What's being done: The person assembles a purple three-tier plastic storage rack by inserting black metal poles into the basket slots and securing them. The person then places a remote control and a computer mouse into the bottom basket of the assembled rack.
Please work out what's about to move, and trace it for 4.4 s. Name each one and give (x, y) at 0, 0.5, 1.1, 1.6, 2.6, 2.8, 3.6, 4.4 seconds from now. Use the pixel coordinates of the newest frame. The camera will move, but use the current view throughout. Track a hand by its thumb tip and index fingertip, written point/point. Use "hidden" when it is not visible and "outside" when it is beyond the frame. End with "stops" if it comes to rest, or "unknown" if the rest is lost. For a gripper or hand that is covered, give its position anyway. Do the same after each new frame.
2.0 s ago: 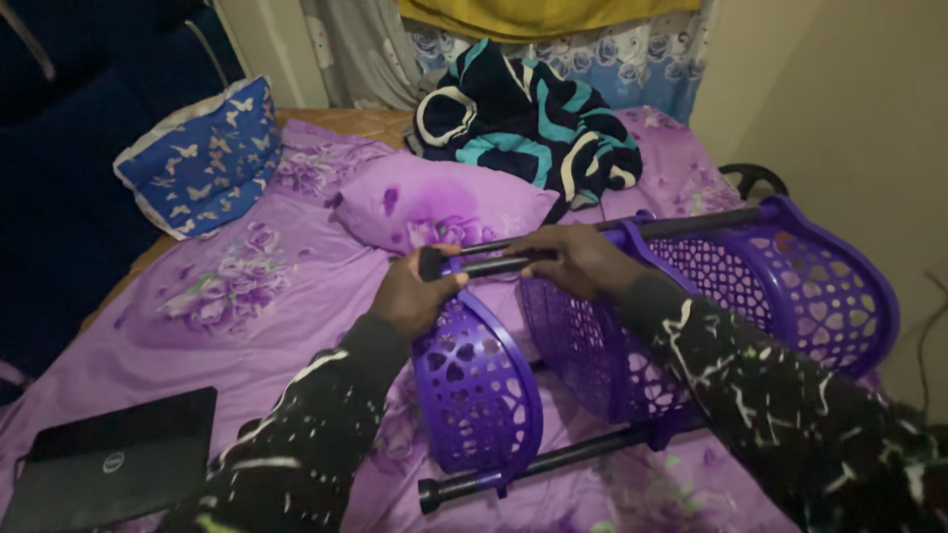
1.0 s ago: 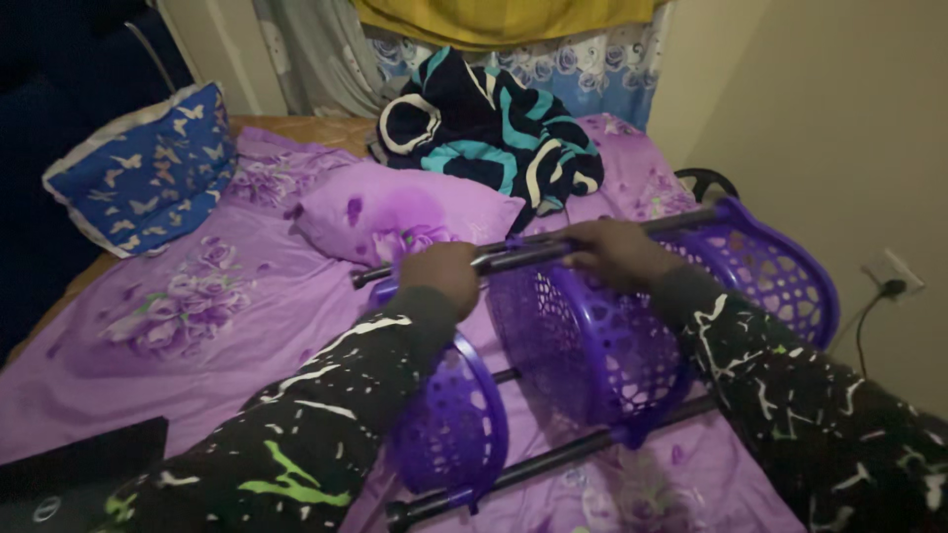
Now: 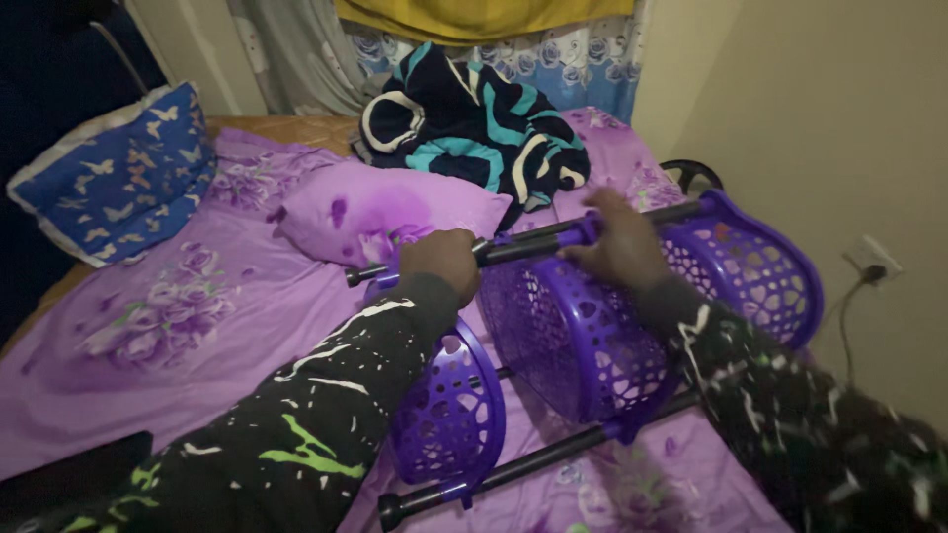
left hand: (470, 263)/(470, 257) (482, 266)/(474, 254) (457, 256)/(447, 249) (462, 272)/(448, 260) (372, 304)/(361, 271) (388, 303)/(378, 276) (352, 306)/(362, 279) (380, 307)/(378, 284)
right hand: (563, 255)/(585, 204) (559, 259)/(580, 237) (563, 243)/(587, 233) (561, 239)/(573, 236) (554, 235)/(581, 221) (559, 230)/(594, 206) (413, 303)/(424, 264) (424, 298)/(421, 268)

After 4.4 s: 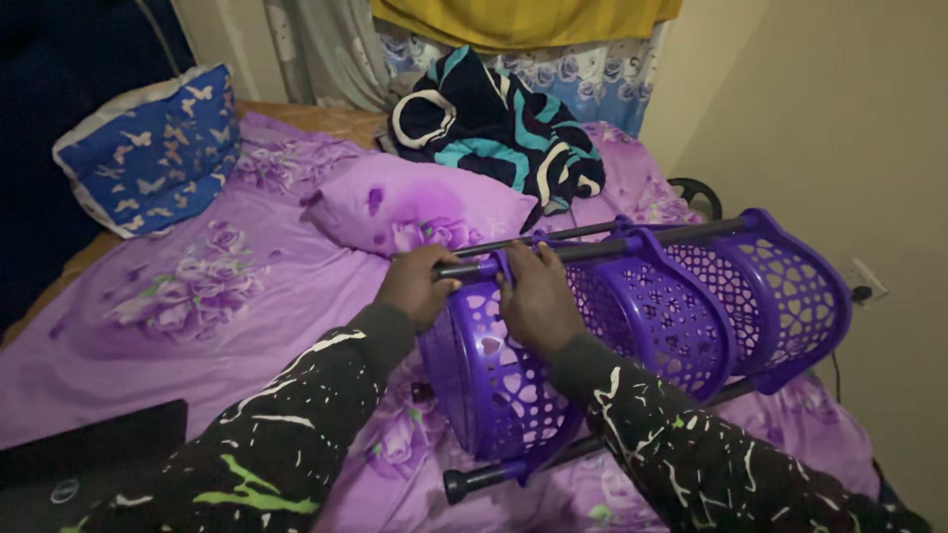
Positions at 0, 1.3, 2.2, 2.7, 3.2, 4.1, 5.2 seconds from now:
purple three-tier plastic storage rack with black poles: (637, 323) (640, 315) (622, 333) (619, 264) (589, 251) (564, 245) (573, 272)
left hand: (456, 286)/(454, 266) (445, 265)/(432, 268) (472, 326)/(476, 343) (473, 352)/(469, 346) (400, 457)/(404, 438) (402, 322)/(399, 308) (468, 409)/(468, 388)
right hand: (503, 278)/(500, 252) (493, 278)/(492, 257) (635, 234)/(615, 243) (662, 182)/(649, 209) (623, 241)/(637, 253) (651, 272)/(656, 271) (609, 377)/(628, 397)

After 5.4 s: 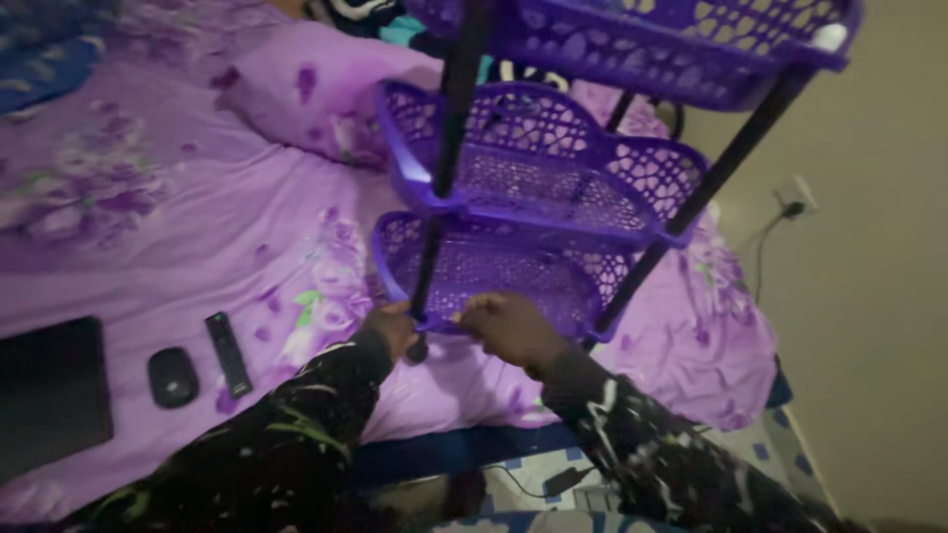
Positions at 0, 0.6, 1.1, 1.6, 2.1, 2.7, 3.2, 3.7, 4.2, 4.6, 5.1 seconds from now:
purple three-tier plastic storage rack with black poles: (536, 181) (546, 179) (549, 191) (548, 202) (548, 253) (530, 250) (541, 250) (534, 263) (516, 237) (514, 212) (488, 201)
left hand: (415, 328)/(415, 312) (416, 330)/(417, 319) (393, 322)/(401, 310) (408, 353)/(404, 349) (410, 377)/(413, 367) (412, 295)/(376, 239) (407, 329)/(411, 290) (408, 307)/(409, 302) (406, 301)/(392, 258) (386, 204)/(387, 215) (564, 236)/(560, 190)
right hand: (459, 316)/(464, 325) (419, 281)/(417, 278) (420, 301)/(421, 286) (420, 315)/(425, 299) (409, 360)/(411, 346) (414, 348)/(408, 339) (447, 287)/(414, 308) (438, 302)/(409, 318) (602, 389)/(596, 372) (584, 346)/(580, 353) (574, 344)/(573, 343)

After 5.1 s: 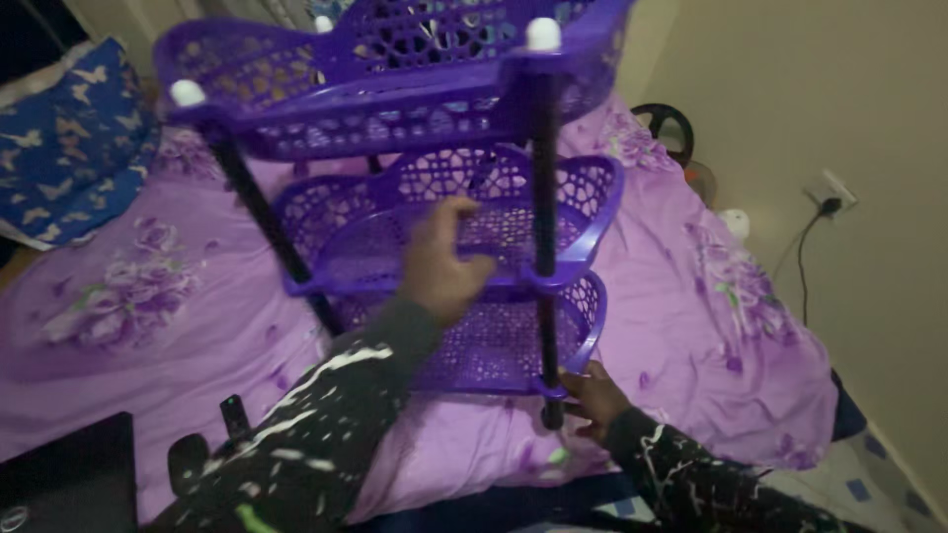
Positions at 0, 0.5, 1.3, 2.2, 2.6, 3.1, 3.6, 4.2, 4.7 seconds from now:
purple three-tier plastic storage rack with black poles: (444, 237) (370, 196) (367, 189) (347, 192) (350, 203) (350, 207) (387, 179) (387, 204) (388, 211)
left hand: (480, 257)/(465, 211) (425, 152)/(424, 158) (421, 152)/(417, 178) (361, 176)/(359, 204) (345, 183)/(279, 183) (421, 198)/(399, 166) (409, 201)/(394, 163) (375, 265)/(371, 233) (453, 241)/(448, 224)
right hand: (557, 369)/(561, 368) (558, 330)/(547, 342) (515, 339)/(512, 360) (509, 237)/(503, 249) (516, 245)/(509, 256) (519, 257)/(520, 267) (544, 247)/(543, 264) (484, 326)/(482, 328) (476, 344)/(480, 360)

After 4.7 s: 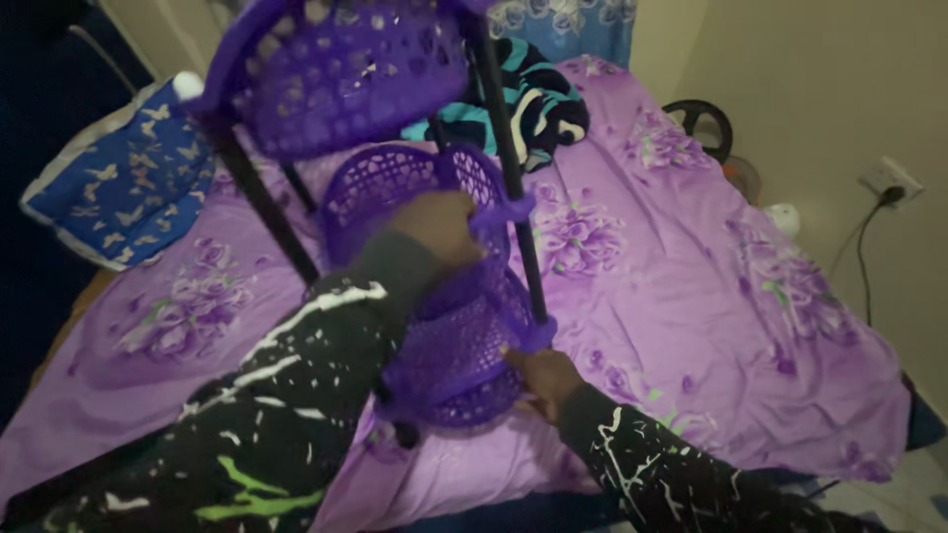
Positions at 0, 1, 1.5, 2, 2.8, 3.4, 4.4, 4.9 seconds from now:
purple three-tier plastic storage rack with black poles: (415, 222) (432, 273) (444, 291) (441, 278) (153, 365) (386, 306) (444, 301) (451, 296)
left hand: (477, 249)/(473, 232) (529, 387)/(534, 376) (531, 392)/(534, 385) (551, 408)/(543, 373) (299, 317)/(308, 318) (324, 163)/(359, 174) (407, 171)/(435, 166) (397, 166)/(441, 169)
right hand: (506, 351)/(510, 366) (563, 350)/(561, 342) (550, 370)/(554, 354) (651, 218)/(646, 220) (153, 321)/(179, 310) (277, 312)/(310, 283) (562, 399)/(567, 410) (552, 369)/(524, 364)

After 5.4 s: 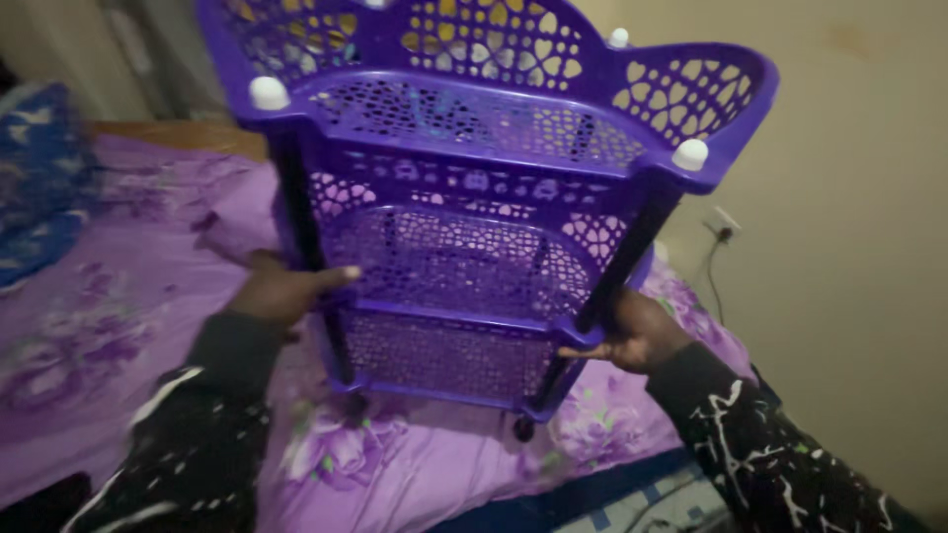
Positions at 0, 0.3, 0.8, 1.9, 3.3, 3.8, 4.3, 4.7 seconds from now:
left hand: (343, 275)/(290, 281) (348, 320)/(359, 301) (357, 297)/(359, 297) (411, 269)/(404, 276) (402, 212)/(393, 201) (420, 215)/(409, 181) (406, 237)/(406, 225) (416, 251)/(407, 246)
right hand: (602, 282)/(573, 280) (600, 249)/(580, 255) (578, 261)/(565, 273) (369, 138)/(385, 131) (341, 199)/(325, 144) (336, 193)/(320, 145) (385, 220)/(372, 125) (389, 191)/(359, 128)

